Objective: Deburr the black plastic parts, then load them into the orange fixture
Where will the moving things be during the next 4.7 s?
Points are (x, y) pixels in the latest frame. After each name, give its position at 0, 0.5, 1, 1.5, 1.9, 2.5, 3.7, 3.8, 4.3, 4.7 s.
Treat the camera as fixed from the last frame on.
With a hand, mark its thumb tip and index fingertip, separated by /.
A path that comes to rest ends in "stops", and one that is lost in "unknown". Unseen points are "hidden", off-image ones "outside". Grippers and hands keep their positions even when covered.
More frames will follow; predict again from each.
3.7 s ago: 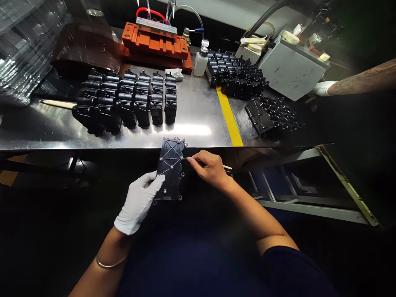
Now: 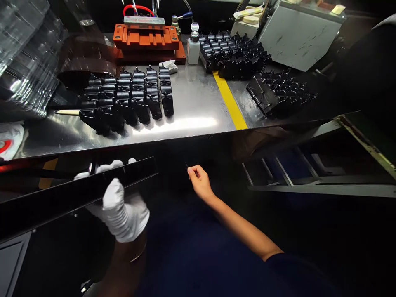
black plastic part: (87, 191) (113, 175) (146, 171) (164, 184) (157, 204) (156, 214) (166, 204) (165, 194) (167, 191) (171, 195)
thin deburring knife: (193, 172) (191, 180) (194, 188) (192, 172) (200, 162) (205, 166) (199, 167) (201, 164) (210, 176) (210, 180)
left hand: (125, 172)/(96, 163) (136, 172)/(119, 164) (143, 165)/(147, 165) (167, 179)/(165, 169) (157, 196)/(166, 188) (152, 209)/(166, 193) (169, 192)/(175, 181) (170, 188)/(166, 177) (171, 203)/(159, 184) (174, 206)/(167, 186)
right hand: (186, 168)/(186, 174) (177, 182)/(174, 181) (183, 194)/(180, 192) (180, 176)/(177, 176) (186, 165)/(185, 164) (191, 184)/(190, 180) (189, 168)/(188, 176) (194, 165)/(189, 170) (184, 204)/(203, 188) (184, 211)/(205, 192)

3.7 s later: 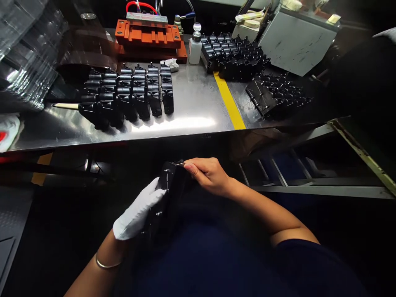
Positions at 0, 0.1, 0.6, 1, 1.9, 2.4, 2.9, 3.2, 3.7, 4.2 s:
black plastic part: (165, 200) (163, 191) (166, 189) (169, 193) (169, 203) (166, 196) (167, 201) (168, 200) (168, 201) (166, 171)
thin deburring knife: (197, 165) (199, 161) (208, 174) (208, 177) (209, 173) (209, 182) (198, 177) (200, 177) (200, 180) (197, 169)
left hand: (167, 188)/(173, 179) (168, 186)/(164, 175) (169, 201)/(157, 182) (172, 203)/(165, 184) (163, 205)/(164, 191) (165, 201)/(162, 183) (167, 200)/(170, 192) (167, 199)/(169, 191) (168, 198)/(170, 192) (150, 167)/(129, 153)
right hand: (187, 165)/(186, 174) (193, 162)/(187, 167) (182, 200)/(201, 186) (182, 207)/(203, 190) (187, 179)/(195, 184) (192, 202)/(211, 197) (179, 218)/(192, 189) (177, 213)/(196, 188) (180, 211)/(201, 192) (181, 171)/(189, 176)

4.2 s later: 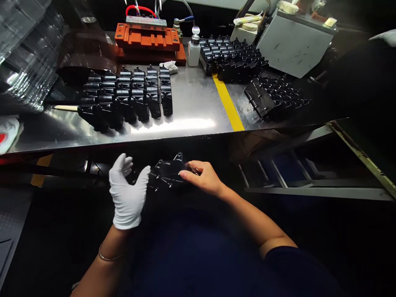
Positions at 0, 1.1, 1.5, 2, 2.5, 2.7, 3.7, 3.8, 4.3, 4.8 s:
black plastic part: (164, 172) (161, 188) (159, 184) (155, 189) (154, 185) (157, 187) (147, 176) (148, 177) (146, 179) (154, 181)
thin deburring knife: (196, 171) (196, 170) (192, 179) (194, 187) (197, 189) (197, 186) (197, 177) (195, 178) (194, 166) (196, 181)
left hand: (148, 169)/(128, 155) (158, 186)/(163, 175) (157, 182)/(161, 173) (158, 201)/(161, 178) (158, 192)/(158, 178) (158, 190)/(160, 176) unknown
right hand: (179, 173)/(187, 177) (190, 166)/(191, 171) (182, 179)/(183, 182) (186, 187)/(188, 195) (179, 217)/(194, 201) (177, 207)/(194, 197) (184, 182)/(182, 170) (181, 184)/(177, 180) (185, 168)/(185, 170) (175, 209)/(192, 192)

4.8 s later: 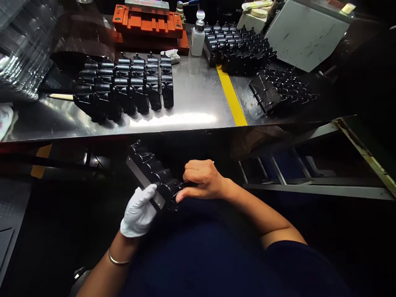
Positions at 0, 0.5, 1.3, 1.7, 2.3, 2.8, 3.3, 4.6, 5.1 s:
black plastic part: (153, 175) (157, 181) (168, 189) (148, 176) (159, 179) (156, 181) (153, 182) (142, 180) (126, 181)
thin deburring knife: (196, 176) (196, 168) (204, 170) (191, 168) (190, 173) (195, 176) (197, 174) (197, 173) (193, 183)
left hand: (157, 185)/(149, 182) (156, 185)/(152, 175) (162, 185)/(167, 174) (148, 181)/(141, 171) (153, 182)/(156, 165) (155, 185)/(162, 165) (157, 186)/(157, 168) (155, 188)/(153, 189) (157, 188)/(156, 186)
right hand: (173, 203)/(192, 186) (182, 172)/(186, 176) (191, 187)/(201, 189) (179, 168)/(173, 172) (180, 172)/(172, 171) (183, 180)/(177, 178) (182, 178)/(177, 180) (188, 168)/(182, 173) (178, 183)/(178, 193)

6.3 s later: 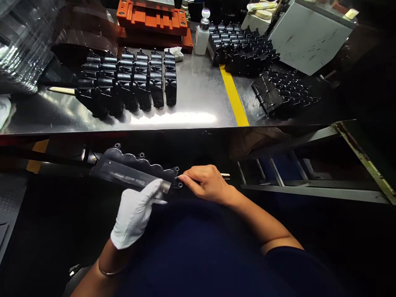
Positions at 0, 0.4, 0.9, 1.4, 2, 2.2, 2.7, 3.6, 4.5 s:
black plastic part: (136, 172) (158, 174) (156, 174) (150, 171) (164, 180) (170, 205) (167, 205) (169, 207) (173, 202)
thin deburring knife: (202, 177) (213, 171) (210, 171) (209, 178) (196, 166) (195, 174) (196, 183) stops
left hand: (163, 191)/(163, 179) (168, 178)/(172, 169) (167, 177)/(170, 169) (153, 175)/(158, 168) (157, 172)/(163, 173) (167, 178)/(172, 182) (164, 181)/(164, 189) (167, 183)/(166, 193) (165, 182)/(167, 190)
right hand: (182, 177)/(185, 183) (189, 188)/(195, 186) (185, 186)/(192, 184) (190, 200)/(193, 191) (183, 173)/(178, 165) (184, 172)/(175, 171) (186, 188)/(173, 181) (186, 189)/(172, 185) (183, 184)/(182, 192)

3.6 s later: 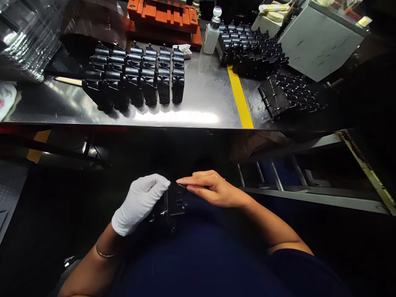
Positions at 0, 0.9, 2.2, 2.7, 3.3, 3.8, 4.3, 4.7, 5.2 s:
black plastic part: (171, 205) (175, 200) (175, 201) (174, 199) (176, 199) (175, 199) (177, 203) (175, 199) (174, 192)
left hand: (170, 180)/(168, 191) (168, 180)/(169, 187) (171, 179)/(170, 188) (169, 178)/(169, 185) (171, 178)/(171, 184) (170, 177)/(170, 184) (173, 182)/(169, 193) (170, 178)/(170, 187) (168, 169)/(167, 182)
right hand: (189, 188)/(175, 183) (186, 182)/(185, 191) (188, 189)/(188, 196) (190, 188)/(190, 196) (189, 188)/(193, 198) (189, 187)/(192, 196) (191, 215)/(195, 204) (183, 213)/(204, 200) (182, 197)/(198, 194)

